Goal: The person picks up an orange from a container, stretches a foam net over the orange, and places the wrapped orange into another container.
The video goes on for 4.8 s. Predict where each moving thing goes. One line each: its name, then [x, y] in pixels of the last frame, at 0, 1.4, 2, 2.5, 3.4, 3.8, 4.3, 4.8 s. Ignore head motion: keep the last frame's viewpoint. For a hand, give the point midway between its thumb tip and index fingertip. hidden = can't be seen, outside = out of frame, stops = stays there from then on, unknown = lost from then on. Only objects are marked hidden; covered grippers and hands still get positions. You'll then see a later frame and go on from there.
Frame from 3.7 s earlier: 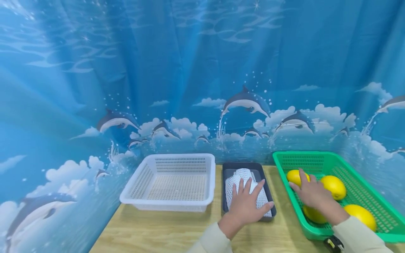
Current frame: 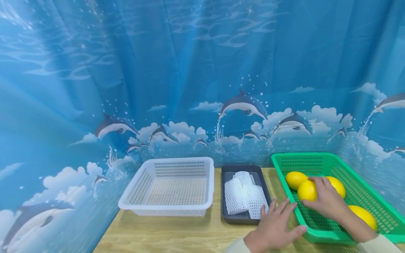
yellow citrus fruit: [309, 193] [283, 196] [271, 199] [261, 202] [251, 211] [249, 222] [248, 234] [248, 237]
left hand: [301, 213] [279, 188] [266, 193] [258, 197] [249, 206] [247, 217] [245, 230] [245, 234]
right hand: [306, 190] [281, 197] [271, 196] [269, 194] [253, 207] [251, 218] [250, 230] [250, 233]

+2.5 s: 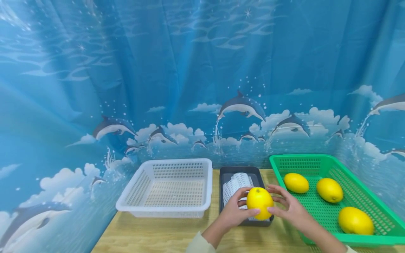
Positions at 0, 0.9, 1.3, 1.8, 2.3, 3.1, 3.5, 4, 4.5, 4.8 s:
yellow citrus fruit: [259, 204] [249, 212] [247, 223] [246, 236] [246, 239] stops
left hand: [256, 198] [247, 208] [245, 219] [243, 232] [243, 236] stops
right hand: [267, 195] [251, 208] [249, 219] [248, 231] [248, 234] [247, 232] [244, 213] [244, 194] [245, 187] [246, 187]

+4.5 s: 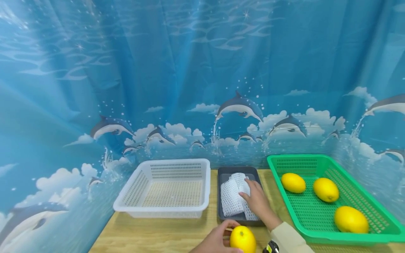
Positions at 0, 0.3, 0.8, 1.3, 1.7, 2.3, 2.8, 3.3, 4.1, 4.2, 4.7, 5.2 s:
white foam net sleeve: [249, 205] [249, 205] [249, 205] [250, 204] [249, 202] [250, 202] [249, 197] [243, 191] [240, 198] [240, 199] [236, 203] [236, 205]
left hand: [241, 237] [241, 237] [241, 238] [241, 237] [241, 237] [241, 236] [242, 235] [241, 234] [228, 218] [225, 214] unknown
right hand: [243, 187] [244, 187] [246, 190] [246, 193] [248, 192] [247, 189] [248, 181] [251, 177] [249, 184] [247, 188] [241, 195] [239, 199]

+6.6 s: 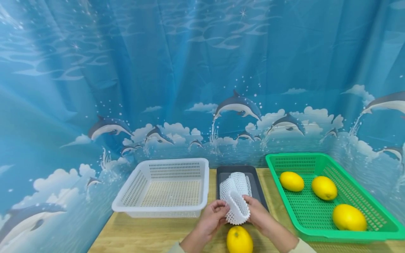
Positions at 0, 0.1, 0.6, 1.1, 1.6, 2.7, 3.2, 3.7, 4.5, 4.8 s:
white foam net sleeve: [236, 208] [233, 207] [225, 202] [233, 206] [233, 209] [238, 224] [237, 227] stops
left hand: [229, 207] [229, 207] [226, 203] [225, 207] [225, 212] [228, 229] [229, 235] [230, 236] [230, 234] [234, 235]
right hand: [234, 202] [235, 202] [237, 201] [241, 206] [244, 209] [248, 226] [249, 229] [250, 227] [241, 230] [241, 231]

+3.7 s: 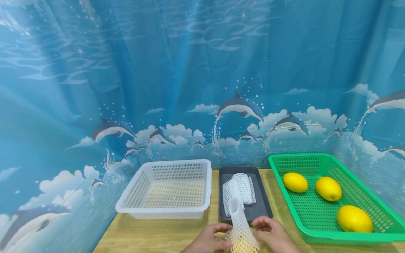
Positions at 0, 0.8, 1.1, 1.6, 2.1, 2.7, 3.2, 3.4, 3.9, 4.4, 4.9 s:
yellow citrus fruit: [243, 244] [242, 244] [242, 244] [243, 243] [243, 241] [241, 237] [241, 234] [242, 232] [242, 231] [240, 228] [238, 226]
white foam net sleeve: [240, 229] [240, 230] [240, 230] [241, 230] [241, 227] [240, 224] [240, 224] [241, 223] [241, 224] [240, 222] [238, 221]
left hand: [233, 237] [233, 235] [237, 236] [237, 237] [236, 233] [233, 223] [233, 223] [233, 224] [232, 221] [229, 216] [227, 214]
right hand: [253, 229] [244, 231] [244, 233] [245, 234] [246, 229] [246, 227] [249, 222] [250, 219] [249, 217] stops

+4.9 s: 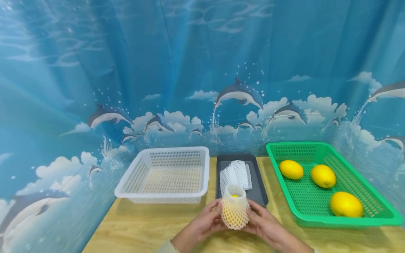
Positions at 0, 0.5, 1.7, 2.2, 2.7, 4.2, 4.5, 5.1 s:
left hand: [224, 201] [226, 204] [226, 203] [228, 206] [228, 208] [229, 210] stops

